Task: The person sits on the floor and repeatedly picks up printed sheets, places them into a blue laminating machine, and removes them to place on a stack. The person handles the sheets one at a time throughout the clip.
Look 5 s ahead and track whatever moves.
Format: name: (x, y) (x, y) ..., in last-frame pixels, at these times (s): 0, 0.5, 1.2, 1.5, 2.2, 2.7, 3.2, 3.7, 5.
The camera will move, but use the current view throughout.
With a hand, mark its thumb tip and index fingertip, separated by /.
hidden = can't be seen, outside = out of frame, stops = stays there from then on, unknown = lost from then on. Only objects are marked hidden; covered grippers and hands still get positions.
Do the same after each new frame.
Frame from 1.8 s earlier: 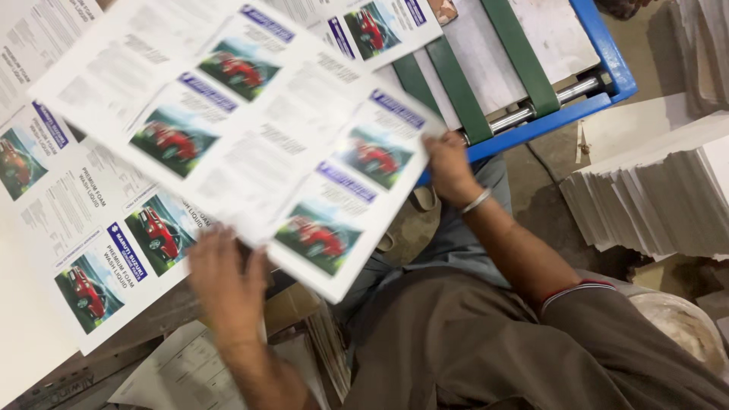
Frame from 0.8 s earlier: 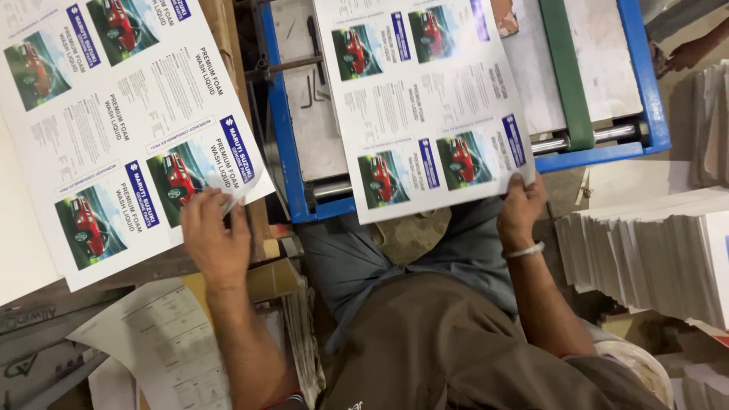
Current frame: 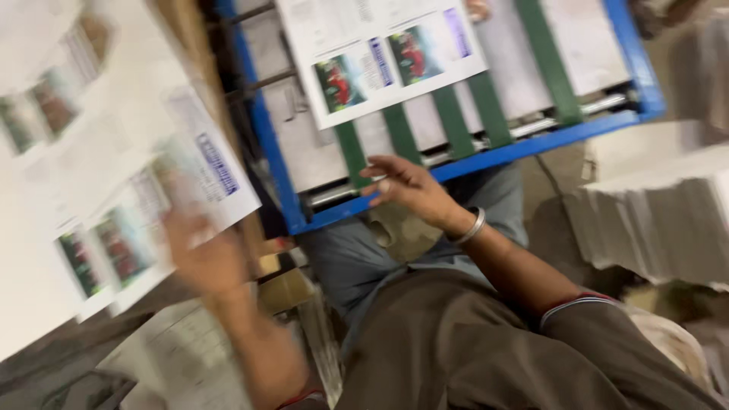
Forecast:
printed car label sheet: (85, 159) (330, 65) (403, 81) (401, 55) (408, 34) hidden hidden hidden hidden
printed car label sheet: hidden (100, 110) (95, 150) (101, 147) (219, 127) (423, 43) (404, 69) (382, 43) hidden
printed car label sheet: hidden hidden hidden hidden (58, 183) (92, 166) (88, 166) (86, 233) (405, 35)
left hand: (210, 214)/(202, 203) (245, 218)/(221, 197) (181, 232)/(172, 223) (222, 225)/(210, 215) (348, 218)/(332, 189) (227, 213)/(222, 213) (201, 224)/(188, 224) (126, 239)/(119, 235) (227, 224)/(213, 211)
right hand: (385, 184)/(372, 160) (472, 115)/(470, 103) (496, 171)/(497, 158) (480, 137)/(479, 129) (375, 164)/(371, 157) (508, 108)/(512, 92) (506, 174)/(507, 160) (486, 138)/(479, 135) (519, 133)/(522, 112)

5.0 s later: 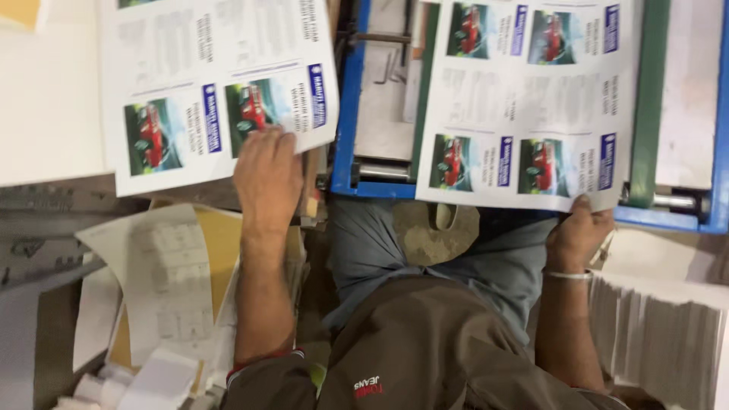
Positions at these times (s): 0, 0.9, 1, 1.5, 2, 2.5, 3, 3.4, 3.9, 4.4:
printed car label sheet: (530, 63) (491, 51) (491, 51) (491, 51) hidden hidden hidden hidden hidden hidden
printed car label sheet: (216, 51) (201, 85) (220, 92) (423, 82) (497, 71) (510, 77) (491, 33) (491, 33) (491, 33) hidden
printed car label sheet: hidden hidden hidden (201, 86) (192, 58) (210, 31) (201, 51) (165, 70) (426, 63) (507, 76)
printed car label sheet: hidden hidden hidden hidden hidden hidden hidden hidden (213, 61) (211, 37)
left hand: (294, 154)/(289, 135) (273, 142)/(275, 129) (305, 137)/(304, 124) (349, 144)/(333, 113) (292, 115)/(274, 123) (291, 120)/(278, 124) (297, 133)/(290, 129) (233, 78)/(222, 60) (372, 178)/(358, 142) (298, 147)/(289, 119)
right hand: (579, 197)/(590, 180) (496, 175)/(487, 167) (469, 177)/(459, 164) (533, 155)/(535, 142) (571, 201)/(576, 187) (564, 215)/(568, 202) (528, 194)/(522, 186) (492, 176)/(482, 164) (531, 148)/(535, 134) (583, 207)/(591, 191)

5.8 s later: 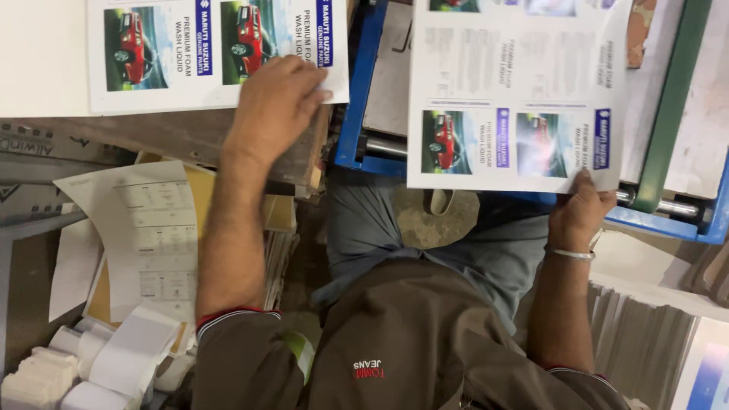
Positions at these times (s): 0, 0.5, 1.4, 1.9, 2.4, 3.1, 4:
printed car label sheet: (518, 51) (533, 81) (650, 18) (650, 18) hidden hidden hidden
printed car label sheet: (216, 28) outside (286, 11) (490, 67) (540, 73) (538, 46) outside
left hand: (327, 93)/(321, 70) (314, 109)/(303, 98) (371, 132)/(374, 121) outside (322, 98)/(319, 71) (298, 88)/(282, 86) (422, 145)/(425, 127)
right hand: (582, 169)/(595, 155) (560, 236)/(566, 224) (488, 189)/(480, 164) (561, 183)/(576, 163) (561, 219)/(576, 204) (564, 184)/(573, 172) (454, 169)/(449, 142)

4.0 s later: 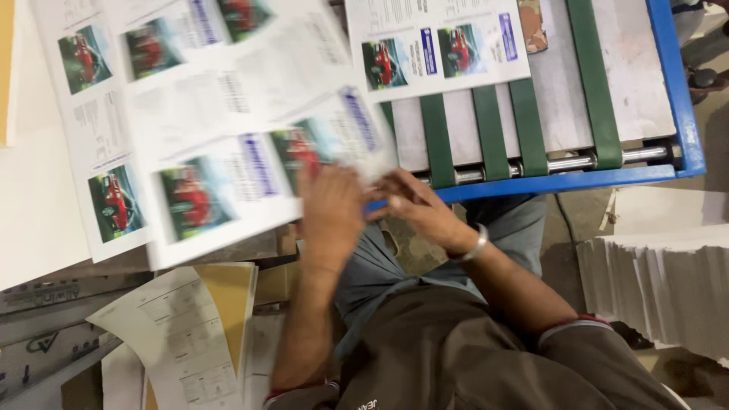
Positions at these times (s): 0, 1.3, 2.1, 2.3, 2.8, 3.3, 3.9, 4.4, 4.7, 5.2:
printed car label sheet: (239, 91) (441, 65) (506, 28) hidden hidden hidden hidden hidden hidden hidden
printed car label sheet: (97, 114) (150, 95) (396, 69) (448, 62) (450, 110) (439, 68) (467, 46) hidden hidden hidden
printed car label sheet: hidden hidden (150, 95) (140, 105) (143, 110) (152, 104) (321, 83) (455, 62) (450, 103) (445, 81)
printed car label sheet: hidden hidden hidden hidden hidden hidden (128, 110) (142, 114) (139, 103) (165, 97)
left hand: (355, 190)/(352, 175) (252, 186)/(240, 174) (298, 189)/(280, 165) (251, 173)/(244, 173) (228, 180)/(217, 179) (252, 176)/(239, 166) (394, 220)/(382, 182) (247, 172)/(234, 180) (216, 173)/(208, 175) (270, 177)/(254, 171)
right hand: (396, 198)/(386, 175) (518, 168)/(513, 162) (502, 152)/(502, 142) (538, 150)/(542, 139) (535, 230)/(535, 218) (527, 176)/(519, 170) (429, 165)/(423, 153) (534, 162)/(540, 144) (533, 222)/(537, 209) (522, 193)/(522, 184)

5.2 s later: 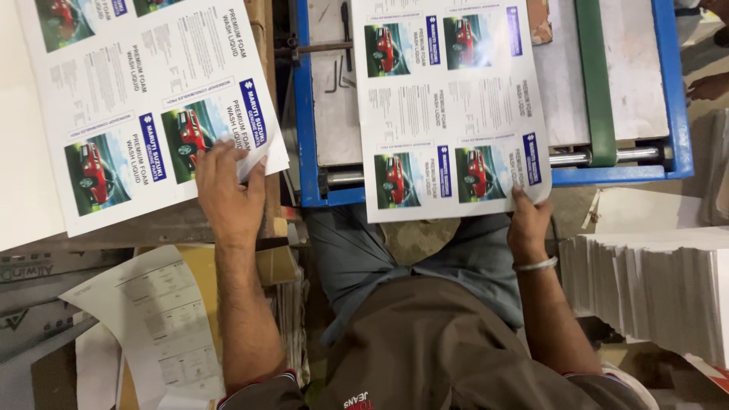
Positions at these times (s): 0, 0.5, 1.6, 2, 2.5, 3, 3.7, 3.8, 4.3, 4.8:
printed car label sheet: (447, 68) (440, 38) hidden hidden hidden hidden hidden hidden hidden hidden
printed car label sheet: (148, 68) (202, 73) (453, 91) (445, 81) (435, 39) (435, 39) hidden hidden hidden hidden
printed car label sheet: hidden (86, 114) (144, 74) (157, 71) (144, 76) (380, 55) (455, 99) (442, 105) (447, 59) (451, 39)
printed car label sheet: hidden hidden hidden hidden hidden (135, 62) (122, 75) (133, 79) (142, 69) (257, 103)
left hand: (261, 161)/(244, 153) (303, 165)/(304, 156) (250, 161)/(240, 164) (259, 162)/(251, 164) (239, 162)/(238, 156) (353, 189)/(336, 154) (220, 157)/(207, 161) (235, 160)/(222, 162) (252, 156)/(240, 149) (373, 199)/(374, 178)
right hand: (517, 188)/(517, 178) (435, 186)/(423, 167) (526, 213)/(529, 200) (512, 206)/(512, 196) (466, 193)/(455, 183) (468, 156)/(471, 142) (522, 226)/(526, 213) (518, 229)/(520, 217) (518, 183)/(509, 179) (403, 195)/(393, 167)

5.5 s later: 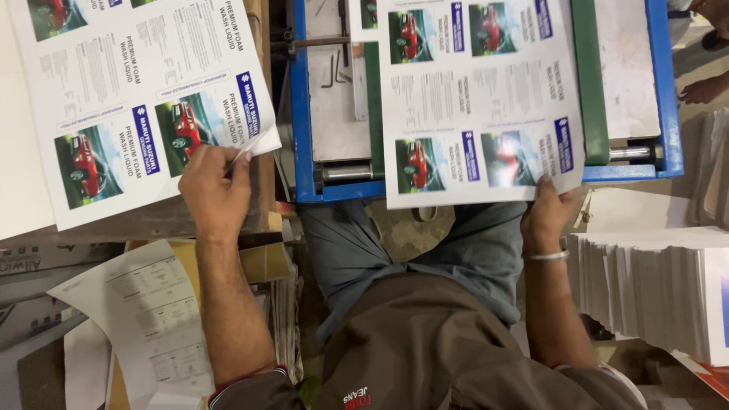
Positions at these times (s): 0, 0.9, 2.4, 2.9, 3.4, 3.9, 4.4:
printed car label sheet: (478, 57) (449, 65) hidden hidden hidden hidden hidden
printed car label sheet: (137, 63) (144, 70) (460, 115) (445, 70) (452, 62) (452, 62) hidden
printed car label sheet: hidden hidden (133, 79) (130, 66) (124, 67) (385, 77) (468, 93)
printed car label sheet: hidden hidden hidden hidden (282, 53) (282, 53) (175, 55)
left hand: (243, 157)/(235, 158) (249, 162)/(233, 156) (224, 135)/(204, 147) (249, 142)/(231, 145) (190, 131)/(188, 125) (301, 166)/(285, 138) (214, 154)/(204, 169)
right hand: (543, 178)/(553, 163) (512, 182)/(507, 176) (533, 236)/(539, 223) (517, 175)/(518, 167) (468, 190)/(460, 174) (500, 151)/(500, 141) (539, 203)/(541, 193)

